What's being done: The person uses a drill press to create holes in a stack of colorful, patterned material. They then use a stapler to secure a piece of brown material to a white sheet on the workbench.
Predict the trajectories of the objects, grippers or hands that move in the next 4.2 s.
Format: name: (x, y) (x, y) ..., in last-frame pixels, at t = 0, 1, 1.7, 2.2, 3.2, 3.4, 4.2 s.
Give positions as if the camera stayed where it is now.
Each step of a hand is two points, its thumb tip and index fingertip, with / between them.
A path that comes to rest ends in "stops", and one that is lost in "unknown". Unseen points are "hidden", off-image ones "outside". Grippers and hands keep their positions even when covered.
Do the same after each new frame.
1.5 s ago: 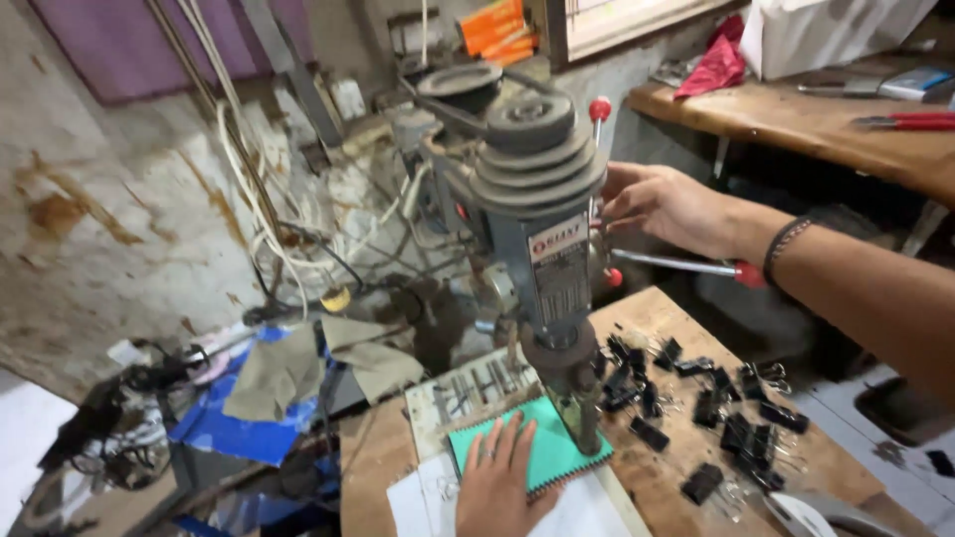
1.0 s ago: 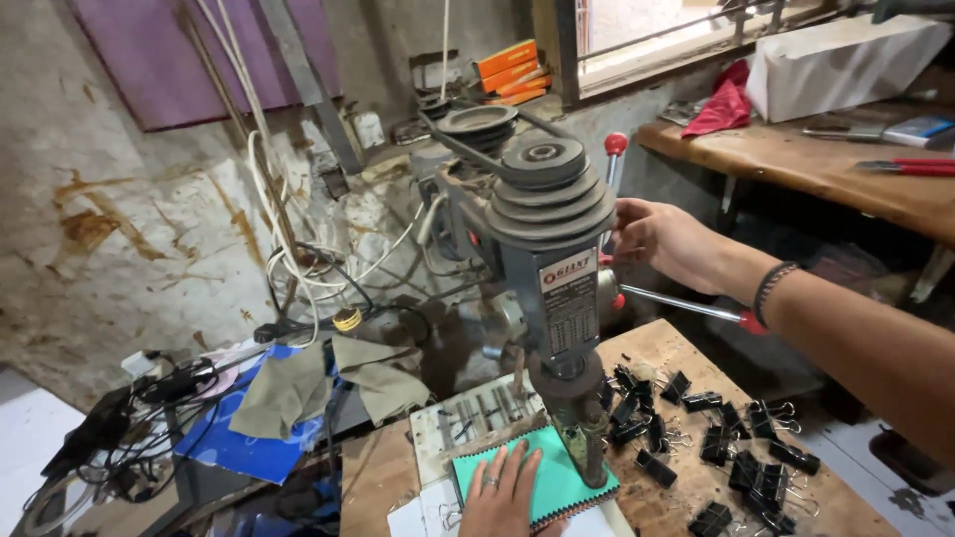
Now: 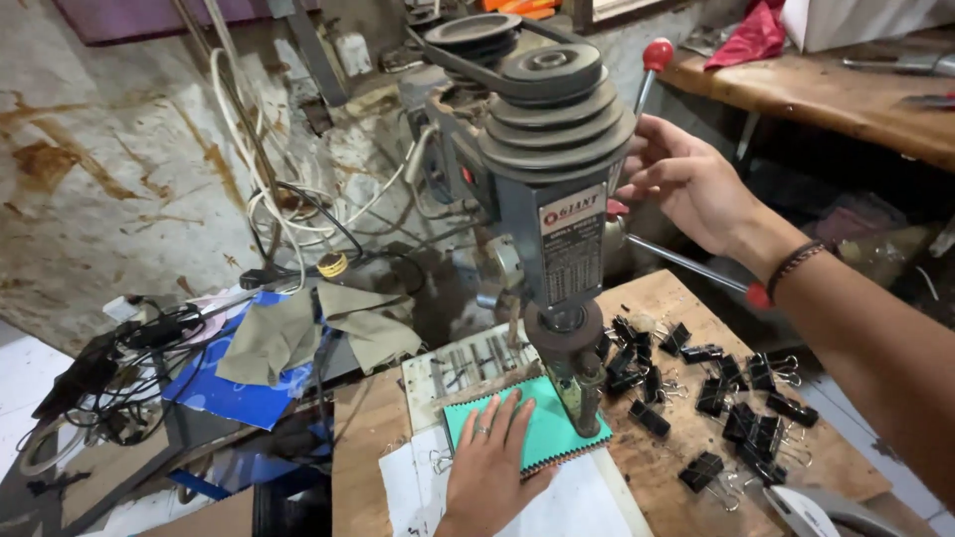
right hand: (646, 182)/(614, 129) (665, 170)/(634, 99) (653, 129)/(663, 116) (717, 34)/(663, 36) (704, 42)/(691, 79) (710, 44)/(695, 79) (728, 47)/(715, 86)

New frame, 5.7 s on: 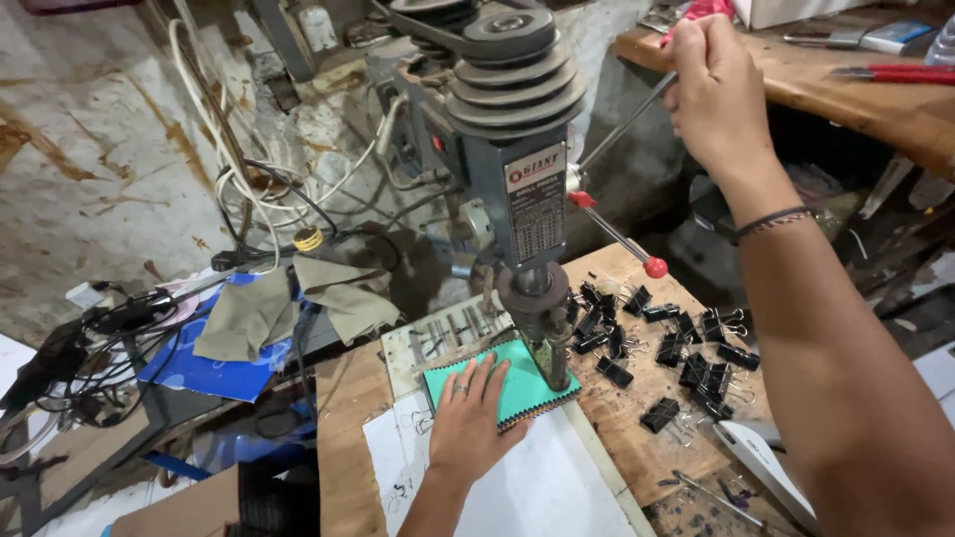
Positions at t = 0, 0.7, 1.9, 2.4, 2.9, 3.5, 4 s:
right hand: (685, 26)/(673, 58) (686, 27)/(671, 67) (698, 36)/(685, 68) (708, 50)/(693, 76) (716, 59)/(698, 87) (729, 86)/(710, 108) (741, 126)/(720, 139)

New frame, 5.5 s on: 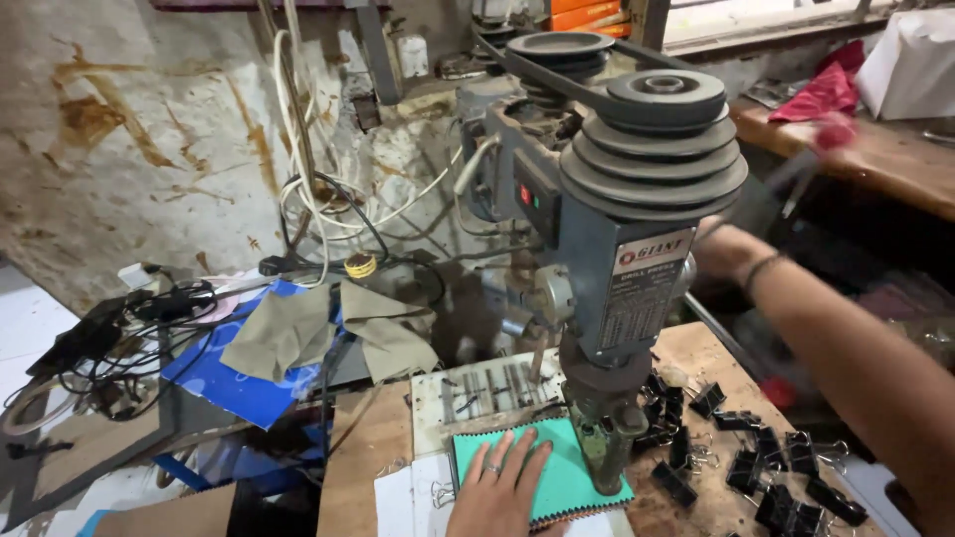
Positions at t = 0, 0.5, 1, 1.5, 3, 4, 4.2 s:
fabric swatch stack with teal and blue faces: (548, 471) (541, 478) (526, 466) outside outside outside outside
black binder clip: (443, 494) (436, 501) (438, 490) outside hidden hidden hidden
left hand: (576, 520)/(550, 443) outside/(541, 459) (539, 492)/(542, 468) outside outside outside outside
right hand: (684, 276)/(697, 269) (755, 409)/(739, 409) unknown

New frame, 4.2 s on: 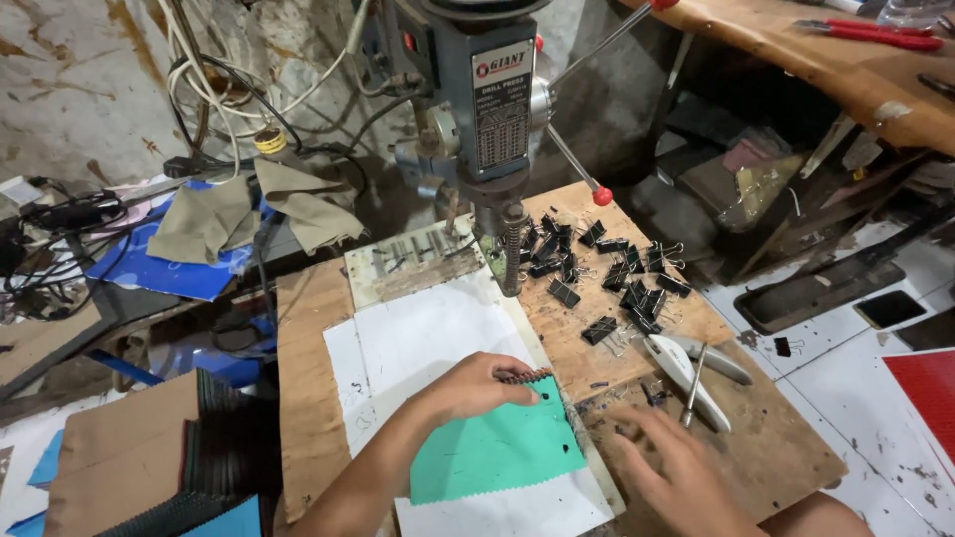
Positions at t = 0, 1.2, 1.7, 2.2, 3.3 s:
fabric swatch stack with teal and blue faces: (497, 446) (512, 457) (469, 435) (479, 440) (465, 433)
left hand: (538, 397)/(536, 386) (432, 403)/(445, 408) (408, 393)/(372, 365) (511, 425)/(479, 372) (436, 452)/(405, 417)
right hand: (621, 445)/(607, 418) (592, 409)/(575, 403) (510, 447)/(519, 453) (565, 498)/outside (634, 433)/(639, 458)

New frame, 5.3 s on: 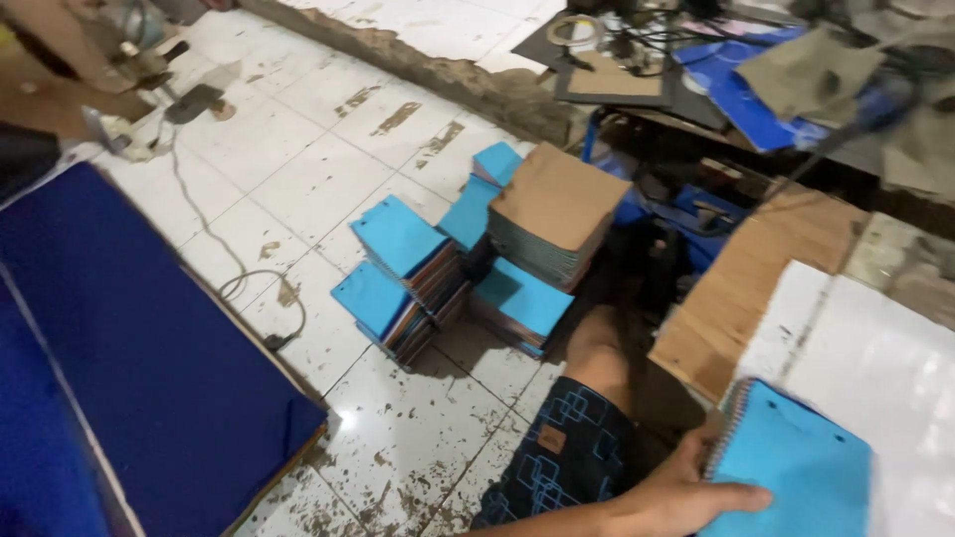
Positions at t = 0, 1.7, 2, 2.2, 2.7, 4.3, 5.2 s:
fabric swatch stack with teal and blue faces: (786, 477) (368, 286) (363, 283) (363, 283) (363, 283) hidden hidden
brown-topped fabric swatch stack: (546, 210) (546, 210) (546, 210) (546, 210) (556, 217) (879, 520) (860, 530)
left hand: (762, 490)/(710, 437) (377, 298)/(345, 309) (366, 303)/(336, 310) (426, 312)/(420, 304) (523, 199)/(500, 189) (934, 449)/(898, 458) outside

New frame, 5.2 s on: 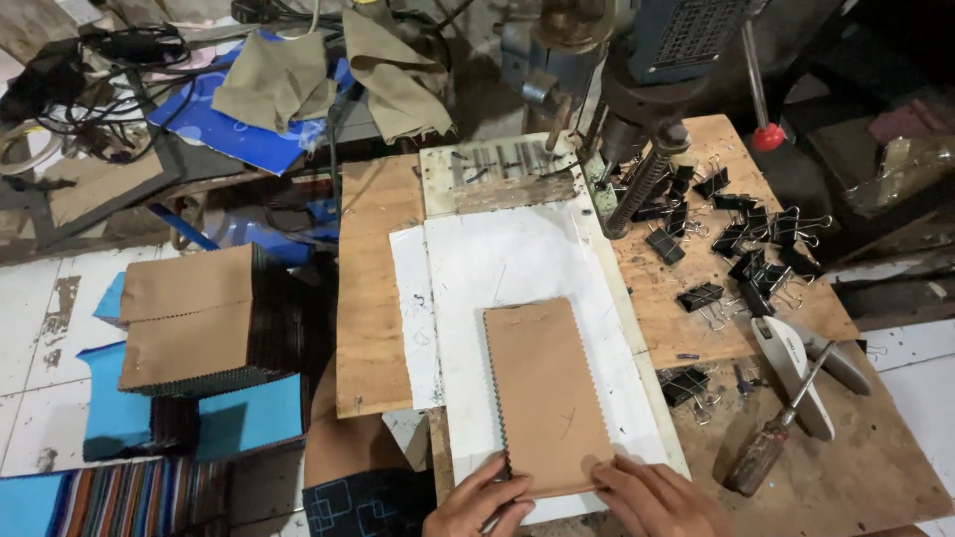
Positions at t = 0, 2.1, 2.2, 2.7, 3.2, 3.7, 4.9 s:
brown-topped fabric swatch stack: (548, 395) hidden (554, 393) (566, 414) (568, 421) (565, 414) (570, 406)
white and grey stapler: (794, 371) (571, 391) (562, 381) (539, 383) (528, 404) (517, 395) (519, 393)
right hand: (603, 498)/(595, 466) (573, 407)/(562, 362) (562, 395)/(556, 351) (546, 397)/(534, 355) (536, 426)/(525, 379) (530, 415)/(525, 384) (542, 422)/(527, 374)

